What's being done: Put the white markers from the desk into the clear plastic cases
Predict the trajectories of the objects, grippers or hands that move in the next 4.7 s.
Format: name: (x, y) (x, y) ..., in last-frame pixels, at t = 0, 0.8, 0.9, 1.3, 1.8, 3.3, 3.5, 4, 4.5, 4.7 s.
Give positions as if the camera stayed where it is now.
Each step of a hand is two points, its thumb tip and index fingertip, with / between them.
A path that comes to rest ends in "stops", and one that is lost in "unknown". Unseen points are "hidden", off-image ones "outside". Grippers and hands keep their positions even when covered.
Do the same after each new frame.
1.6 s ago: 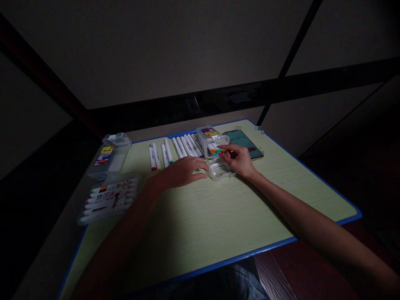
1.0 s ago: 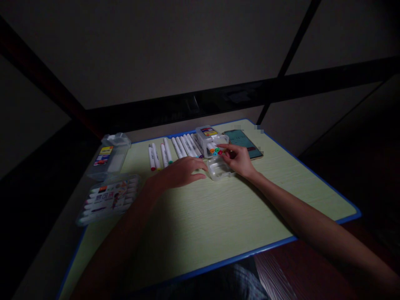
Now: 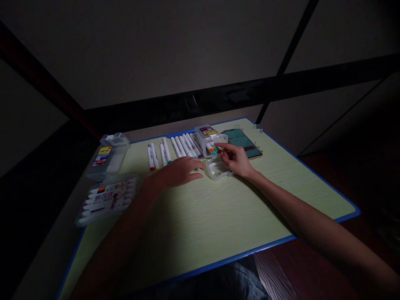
white marker with light pink cap: (185, 147) (185, 147) (185, 147) (185, 147) (183, 142) hidden (177, 150) (174, 151) (175, 156) (175, 156)
white marker with black cap: (176, 148) (176, 148) (176, 148) (176, 148) (174, 145) hidden hidden (163, 156) stops
white marker with dark blue cap: (180, 147) (180, 147) (180, 147) (180, 147) (179, 143) hidden hidden (168, 154) stops
white marker with light blue cap: (189, 145) (189, 145) (189, 145) (189, 145) (188, 142) (181, 146) (181, 150) stops
white marker with purple cap: (194, 145) (194, 145) (194, 145) (194, 145) (192, 141) (185, 148) stops
left hand: (201, 176)/(205, 173) (172, 159)/(179, 162) (165, 159)/(169, 165) (177, 157)/(182, 159) (197, 156)/(201, 151) (188, 157)/(190, 151) (184, 151)/(187, 146) (176, 161)/(179, 159) (177, 166)/(182, 165) (177, 165)/(182, 165)
right hand: (223, 157)/(213, 146) (214, 175)/(214, 177) (210, 188)/(214, 189) (206, 195)/(212, 197) (205, 195)/(211, 196) (203, 199)/(208, 200) stops

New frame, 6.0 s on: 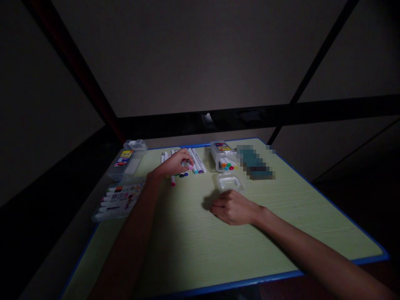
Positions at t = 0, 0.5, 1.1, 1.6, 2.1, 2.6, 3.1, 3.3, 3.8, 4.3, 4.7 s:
white marker with light pink cap: (187, 163) (188, 160) (193, 163) (198, 168) (215, 194) (222, 206) (218, 200) stops
left hand: (188, 168)/(192, 167) (191, 166)/(195, 164) (197, 170)/(200, 167) (204, 178)/(208, 176) (219, 204)/(226, 206) (219, 213)/(232, 219) (216, 221)/(229, 212) (218, 218)/(223, 210) (222, 218)/(224, 210) (217, 217)/(225, 213) (224, 213)/(229, 214)
right hand: (213, 212)/(218, 214) (212, 211)/(218, 214) (212, 211)/(217, 213) (213, 207)/(218, 211) (214, 198)/(212, 196) (212, 204)/(207, 199) (211, 203)/(212, 201) (212, 201)/(216, 202) (214, 201)/(215, 201) stops

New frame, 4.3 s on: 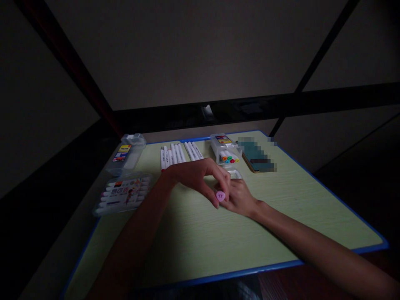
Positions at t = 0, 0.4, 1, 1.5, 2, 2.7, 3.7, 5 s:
white marker with light pink cap: (219, 193) (221, 192) (223, 192) (224, 189) (224, 191) (226, 189) (248, 173) (239, 159)
left hand: (218, 211)/(227, 206) (225, 206)/(231, 207) (223, 196)/(227, 194) (222, 196)/(220, 193) (218, 196)/(219, 194) (213, 187)/(215, 191) (227, 175)/(239, 157) (224, 173)/(231, 166)
right hand: (215, 195)/(216, 195) (216, 194)/(217, 194) (215, 193)/(217, 190) (220, 201)/(226, 191) (217, 198)/(218, 193) (223, 196)/(224, 191) (240, 175)/(240, 168) (238, 162)/(234, 157)

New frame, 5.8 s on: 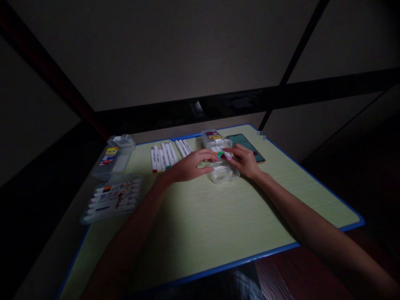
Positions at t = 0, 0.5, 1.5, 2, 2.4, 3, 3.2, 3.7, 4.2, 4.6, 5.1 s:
left hand: (214, 169)/(221, 163) (208, 166)/(215, 161) (206, 167)/(212, 163) (195, 162)/(199, 158) (182, 160)/(186, 154) (174, 161)/(178, 154) (172, 161)/(175, 154) (167, 161)/(172, 155) (152, 165)/(160, 157) (156, 167)/(162, 164) (159, 168)/(162, 168)
right hand: (226, 157)/(222, 151) (223, 159)/(223, 151) (223, 158)/(222, 149) (223, 158)/(222, 149) (226, 156)/(223, 147) (221, 171)/(226, 176) (213, 186)/(221, 188) (206, 197)/(215, 196) stops

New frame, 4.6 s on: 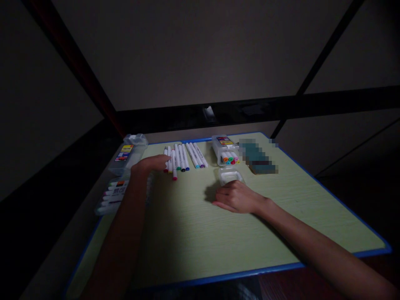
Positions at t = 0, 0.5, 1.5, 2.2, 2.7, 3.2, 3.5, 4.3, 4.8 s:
white marker with rose cap: (174, 165) (178, 165) (180, 174) stops
left hand: (166, 166)/(171, 164) (169, 168)/(172, 168) (167, 163)/(173, 163) (181, 158)/(185, 156) (185, 165)/(189, 165) (181, 169)/(190, 168) (182, 168)/(191, 168) (183, 167)/(189, 168) (185, 165)/(190, 165)

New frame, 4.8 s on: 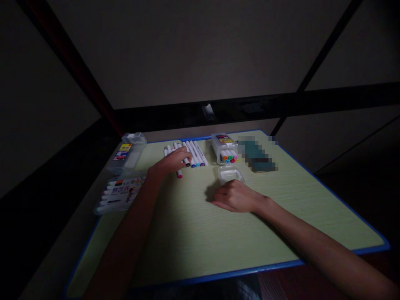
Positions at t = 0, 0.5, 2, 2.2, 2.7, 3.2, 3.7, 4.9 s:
white marker with black cap: (185, 159) (188, 151) (214, 166) (221, 175) (226, 183) (229, 180) (230, 185) (229, 182)
left hand: (184, 164)/(189, 163) (189, 154)/(193, 153) (220, 170)/(220, 172) (228, 180)/(225, 183) (230, 190)/(232, 190) (235, 188)/(233, 186) (237, 175)/(233, 186) (236, 192)/(242, 192)
right hand: (212, 202)/(220, 202) (212, 202)/(219, 202) (220, 180)/(224, 185) (221, 179)/(220, 174) (220, 187)/(217, 184) (223, 186)/(218, 182) (226, 185)/(220, 183) (223, 187)/(217, 182)

